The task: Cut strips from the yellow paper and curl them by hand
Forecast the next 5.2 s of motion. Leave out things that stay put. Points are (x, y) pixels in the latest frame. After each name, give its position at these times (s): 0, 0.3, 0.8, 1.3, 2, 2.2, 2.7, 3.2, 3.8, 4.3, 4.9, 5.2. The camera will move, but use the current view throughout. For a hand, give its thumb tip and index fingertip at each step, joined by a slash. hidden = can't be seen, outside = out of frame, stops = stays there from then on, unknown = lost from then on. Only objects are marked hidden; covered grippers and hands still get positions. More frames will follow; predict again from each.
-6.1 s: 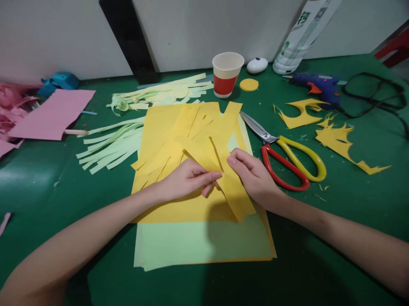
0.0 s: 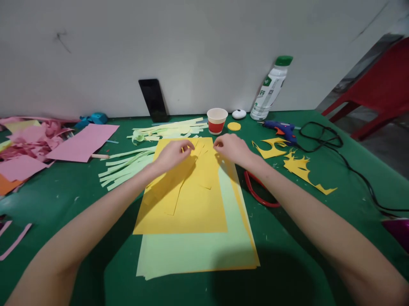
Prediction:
wide yellow paper strip: (216, 161) (215, 161) (210, 164) (203, 176) (198, 178) (205, 195) (186, 204) (191, 194) (189, 218) (191, 213) stops
left hand: (190, 150)/(194, 152) (213, 193)/(214, 178) (206, 191)/(204, 194) (224, 172)/(227, 188) (197, 186)/(176, 196) (209, 165)/(218, 170) (234, 183)/(231, 187) (227, 182)/(226, 179) (227, 183)/(222, 183) (224, 184)/(221, 183) (225, 177)/(224, 180) (225, 179)/(226, 193)
right hand: (210, 149)/(209, 147) (221, 140)/(222, 137) (215, 138)/(216, 138) (215, 161)/(216, 163) (257, 153)/(257, 148) (246, 168)/(240, 170) (241, 157)/(231, 161) (225, 180)/(230, 185) (225, 182)/(227, 187) (220, 187)/(222, 185) (225, 180)/(236, 182) (227, 175)/(239, 178)

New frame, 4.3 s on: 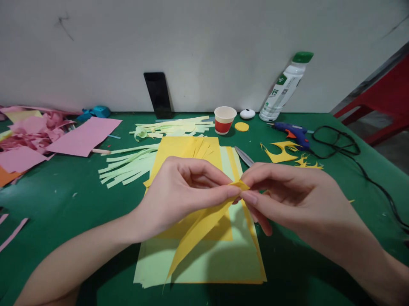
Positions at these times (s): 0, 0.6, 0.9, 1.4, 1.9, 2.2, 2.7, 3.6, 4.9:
wide yellow paper strip: (199, 229) (199, 228) (198, 228) (184, 245) (182, 244) (201, 224) (205, 220) (214, 218) (234, 201)
left hand: (240, 197)/(235, 195) (239, 187)/(237, 190) (240, 189)/(239, 205) (241, 214)/(233, 233) (245, 220)/(234, 239) (240, 222)/(232, 234) (235, 217)/(222, 228) (241, 223)/(208, 219) (235, 207)/(223, 217)
right hand: (234, 199)/(237, 197) (238, 189)/(252, 194) (240, 184)/(255, 189) (225, 205)/(242, 222) (237, 212)/(247, 223) (260, 202)/(290, 218) unknown

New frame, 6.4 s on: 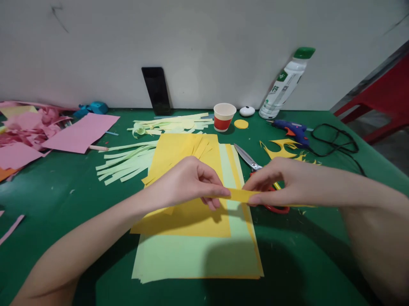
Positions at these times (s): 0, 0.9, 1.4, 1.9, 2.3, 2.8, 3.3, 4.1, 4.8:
wide yellow paper strip: (246, 196) (270, 205) (267, 216) (261, 192) (256, 192) (257, 196) (259, 182) (249, 186) (243, 177)
left hand: (233, 197)/(227, 202) (237, 186)/(234, 189) (227, 188)/(234, 193) (213, 172)/(216, 175) (223, 173)/(224, 179) (227, 180)/(226, 191) (204, 154)/(200, 163) (230, 181)/(226, 195) (212, 152)/(204, 172)
right hand: (247, 201)/(255, 214) (240, 193)/(254, 214) (233, 191)/(253, 211) (238, 185)/(259, 200) (234, 181)/(234, 193) (232, 181)/(234, 187) (242, 172)/(246, 178) (228, 179)/(230, 181) (235, 169)/(242, 175)

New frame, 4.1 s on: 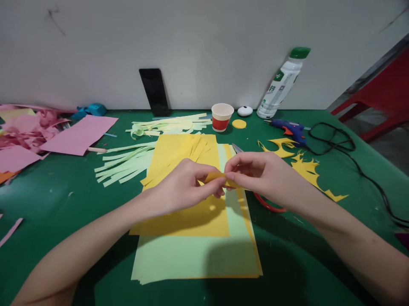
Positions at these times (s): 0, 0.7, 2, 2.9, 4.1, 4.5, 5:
wide yellow paper strip: (246, 185) (240, 177) (230, 180) (191, 158) (173, 213) (146, 181) (150, 154)
left hand: (227, 181)/(224, 195) (209, 153)/(201, 172) (219, 161)/(213, 180) (220, 164)/(214, 183) (226, 177)/(220, 188) (211, 158)/(210, 173) (204, 145)/(207, 163)
right hand: (225, 179)/(228, 181) (232, 169)/(239, 175) (231, 178)/(234, 184) (235, 184)/(238, 188) (230, 177)/(229, 181) (241, 165)/(243, 171) (241, 151)/(237, 152)

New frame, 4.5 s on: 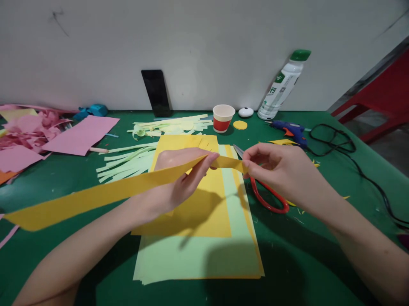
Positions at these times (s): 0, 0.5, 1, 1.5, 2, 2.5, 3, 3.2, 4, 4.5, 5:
wide yellow paper strip: (150, 181) (155, 155) (179, 196) (186, 218) (178, 200) (166, 171) (179, 169) (194, 165) (210, 176) (212, 160) (228, 173)
left hand: (215, 159)/(213, 173) (208, 145)/(210, 164) (227, 174)/(225, 185) (220, 179)/(223, 189) (220, 164)/(214, 184) (209, 149)/(208, 170) (219, 157)/(221, 176) (239, 198)/(231, 206) (220, 176)/(224, 181) (204, 160)/(206, 161) (228, 175)/(230, 178)
right hand: (243, 165)/(245, 171) (244, 152)/(240, 153) (237, 168)/(234, 173) (238, 172)/(236, 180) (244, 169)/(245, 175) (253, 162)/(257, 168) (238, 161)/(237, 163) (240, 168)/(235, 176) (234, 176)/(226, 183) (257, 154)/(252, 159) (234, 173)/(232, 177)

